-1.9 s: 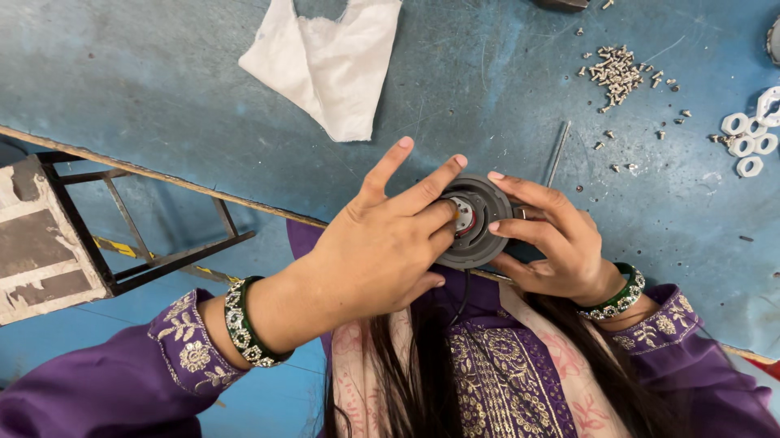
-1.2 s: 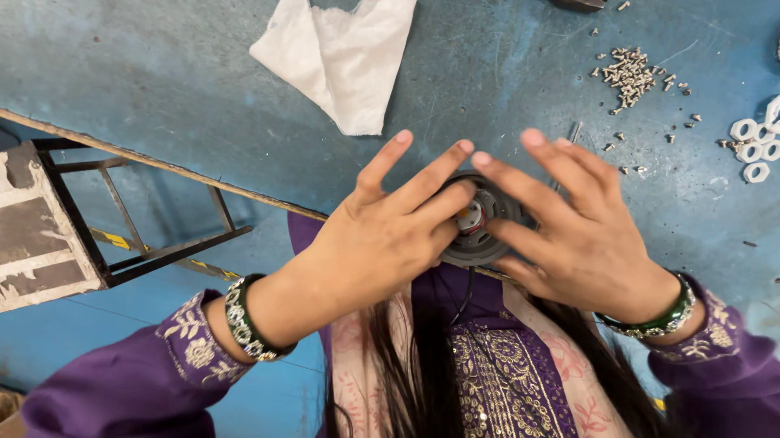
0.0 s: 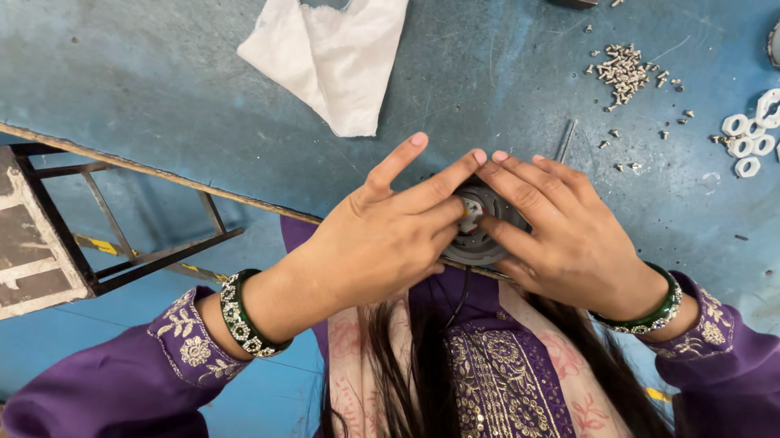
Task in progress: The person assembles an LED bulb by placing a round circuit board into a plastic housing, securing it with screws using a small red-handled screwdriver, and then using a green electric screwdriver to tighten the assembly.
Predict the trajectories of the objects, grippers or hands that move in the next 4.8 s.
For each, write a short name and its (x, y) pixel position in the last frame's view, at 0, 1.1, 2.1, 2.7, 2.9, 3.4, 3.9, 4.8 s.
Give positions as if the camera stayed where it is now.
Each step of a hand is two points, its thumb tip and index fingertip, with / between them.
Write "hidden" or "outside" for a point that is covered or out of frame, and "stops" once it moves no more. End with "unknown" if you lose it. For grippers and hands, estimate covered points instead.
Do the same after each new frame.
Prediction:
small red-handled screwdriver: (565, 146) (565, 146) (565, 146) (596, 190) (654, 228) (532, 221) (524, 226) (532, 265)
left hand: (433, 254)/(444, 216) (434, 233)/(439, 200) (448, 230)/(459, 210) (445, 256)/(456, 199) (454, 256)/(456, 185) (465, 258)/(454, 191) (466, 256)/(456, 196) (466, 254)/(457, 198)
right hand: (493, 253)/(487, 217) (485, 249)/(489, 224) (614, 132)/(635, 108) (594, 212)/(592, 202) (699, 240)/(723, 201) (546, 229)/(571, 186) (539, 237)/(554, 199) (516, 278)/(554, 275)

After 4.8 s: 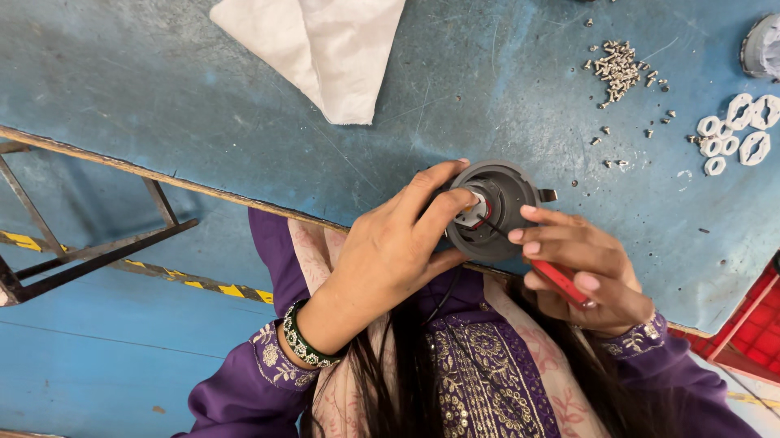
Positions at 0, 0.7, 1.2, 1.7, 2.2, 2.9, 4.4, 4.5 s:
round dark grey lamp housing: (491, 212) (492, 213) (497, 215) (506, 210) (507, 204) (499, 211) stops
small red-handled screwdriver: (537, 263) (541, 269) (545, 266) (543, 262) (542, 257) (553, 233) (544, 253) (544, 260)
left hand: (469, 253)/(468, 196) (468, 253)/(468, 199) (451, 259)/(472, 219) (453, 224)/(451, 215) (452, 253)/(445, 223) (455, 255)/(466, 219) (467, 230)/(468, 223) (468, 230)/(473, 220)
right hand: (518, 275)/(567, 274) (526, 279)/(588, 284) (524, 266)/(574, 266) (519, 260)/(580, 263) (517, 260)/(580, 260) (533, 236)/(573, 208) (537, 245)/(564, 246) (534, 246)/(556, 253)

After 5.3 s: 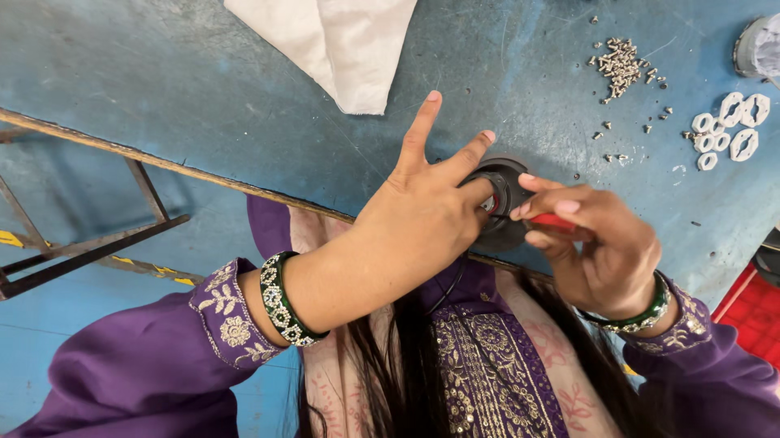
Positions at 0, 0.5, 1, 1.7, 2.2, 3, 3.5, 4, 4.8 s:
small red-handled screwdriver: (542, 219) (550, 262) (552, 257) (601, 253) (555, 229) (548, 185) (552, 169) (550, 190) (550, 202)
left hand: (470, 219)/(461, 217) (472, 223)/(475, 217) (466, 222)/(478, 217) (450, 234)/(458, 220) (459, 233)/(460, 223) (459, 240)/(465, 219) (456, 242)/(461, 222) (460, 227)/(469, 200) (463, 226)/(466, 197)
right hand: (532, 231)/(562, 200) (531, 262)/(584, 268) (536, 259)/(595, 268) (588, 257)/(678, 268) (550, 239)/(602, 222) (540, 197)/(560, 157) (540, 184)/(576, 137) (541, 206)/(568, 167) (540, 216)/(570, 183)

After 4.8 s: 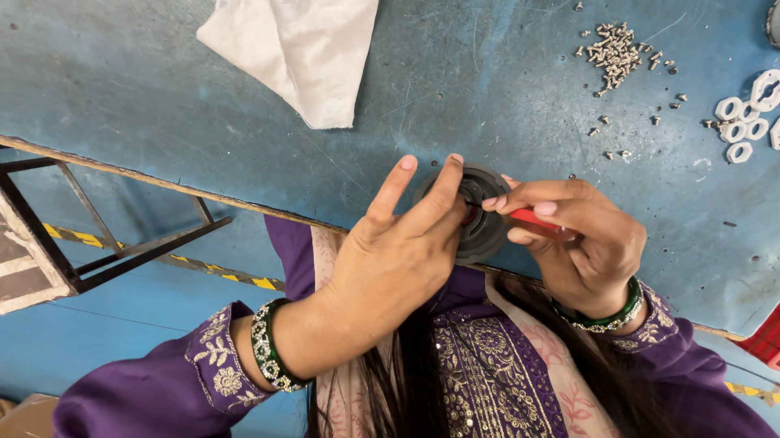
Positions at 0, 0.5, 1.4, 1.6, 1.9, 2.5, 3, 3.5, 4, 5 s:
small red-handled screwdriver: (522, 218) (523, 218) (523, 217) (513, 221) (516, 219) (509, 224) (506, 215) (524, 204) (532, 215) (543, 228)
left hand: (439, 239)/(444, 207) (440, 238)/(446, 212) (437, 247)/(440, 226) (437, 249)/(432, 226) (435, 246)/(440, 231) (439, 254)/(444, 235) (441, 251)/(444, 234) (439, 248)/(439, 228) (435, 246)/(438, 226) (417, 243)/(423, 234)
right hand: (513, 232)/(541, 198) (515, 229)/(542, 204) (520, 221)/(545, 196) (509, 228)/(535, 210) (510, 232)/(539, 205) (500, 228)/(521, 206) (498, 223)/(526, 197) (515, 210)/(572, 183) (517, 226)/(548, 186) (537, 244)/(593, 199)

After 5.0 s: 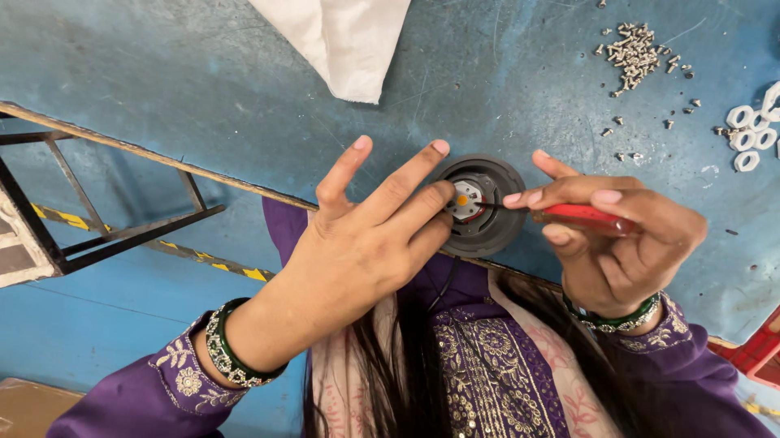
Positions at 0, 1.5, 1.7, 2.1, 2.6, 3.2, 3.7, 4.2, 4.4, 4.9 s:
round dark grey lamp housing: (477, 206) (477, 215) (477, 214) (476, 210) (471, 215) (482, 228) (487, 209) (491, 216) (493, 213) (489, 208)
small round LED circuit board: (463, 200) (471, 207) (470, 208) (468, 208) hidden hidden (482, 211) (484, 214) (485, 216) (483, 204)
small red-handled screwdriver: (561, 214) (506, 291) (511, 281) (525, 285) (494, 262) (522, 276) (602, 275) (679, 222) (670, 211) (553, 212)
left hand: (427, 231)/(433, 221) (439, 215)/(441, 220) (441, 216)/(444, 217) (441, 215)/(443, 218) (443, 212)/(455, 197) (449, 239)/(449, 231) (454, 219)/(467, 212) (457, 224)/(468, 217) (448, 220)/(465, 214) (452, 227)/(463, 216)
right hand: (553, 231)/(614, 185) (486, 277)/(517, 295) (490, 269)/(515, 285) (495, 279)/(529, 281) (493, 272)/(505, 282) (491, 267)/(512, 267) (579, 277)/(605, 266) (668, 217)/(693, 212) (649, 205)/(666, 193) (493, 254)/(517, 158)

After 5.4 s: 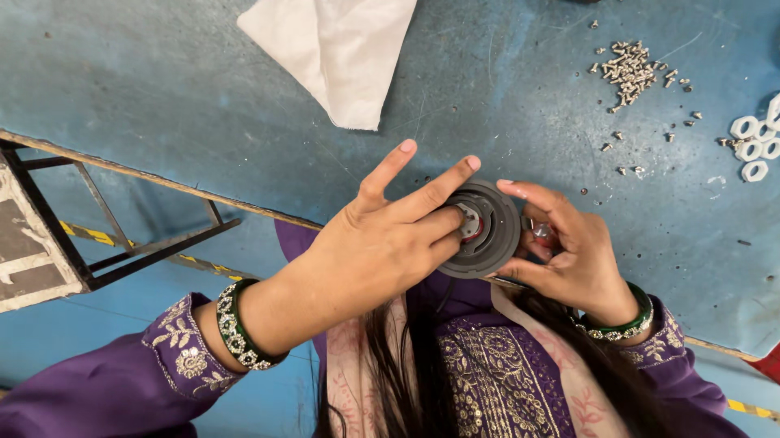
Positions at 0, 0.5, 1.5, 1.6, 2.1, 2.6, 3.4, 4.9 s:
round dark grey lamp housing: (474, 227) (471, 231) (473, 236) (473, 236) (476, 234) (481, 230) (460, 214) (491, 211)
small round LED circuit board: (467, 221) (461, 223) (464, 227) (465, 226) (466, 224) (471, 220) (467, 208) (486, 212)
small red-handled screwdriver: (541, 234) (538, 237) (541, 241) (541, 241) (544, 237) (586, 225) (746, 189) (691, 186)
left hand: (433, 240)/(450, 230) (435, 248)/(446, 233) (435, 252)/(445, 241) (434, 255)/(447, 240) (435, 257)/(446, 242) (442, 259)/(451, 236) (414, 243)/(455, 219) (451, 229)/(474, 223)
right hand: (487, 270)/(508, 182) (488, 268)/(506, 189) (491, 265)/(504, 193) (492, 266)/(505, 194) (500, 259)/(510, 192) (541, 256)/(553, 170) (754, 227)/outside (741, 130)/(755, 128)

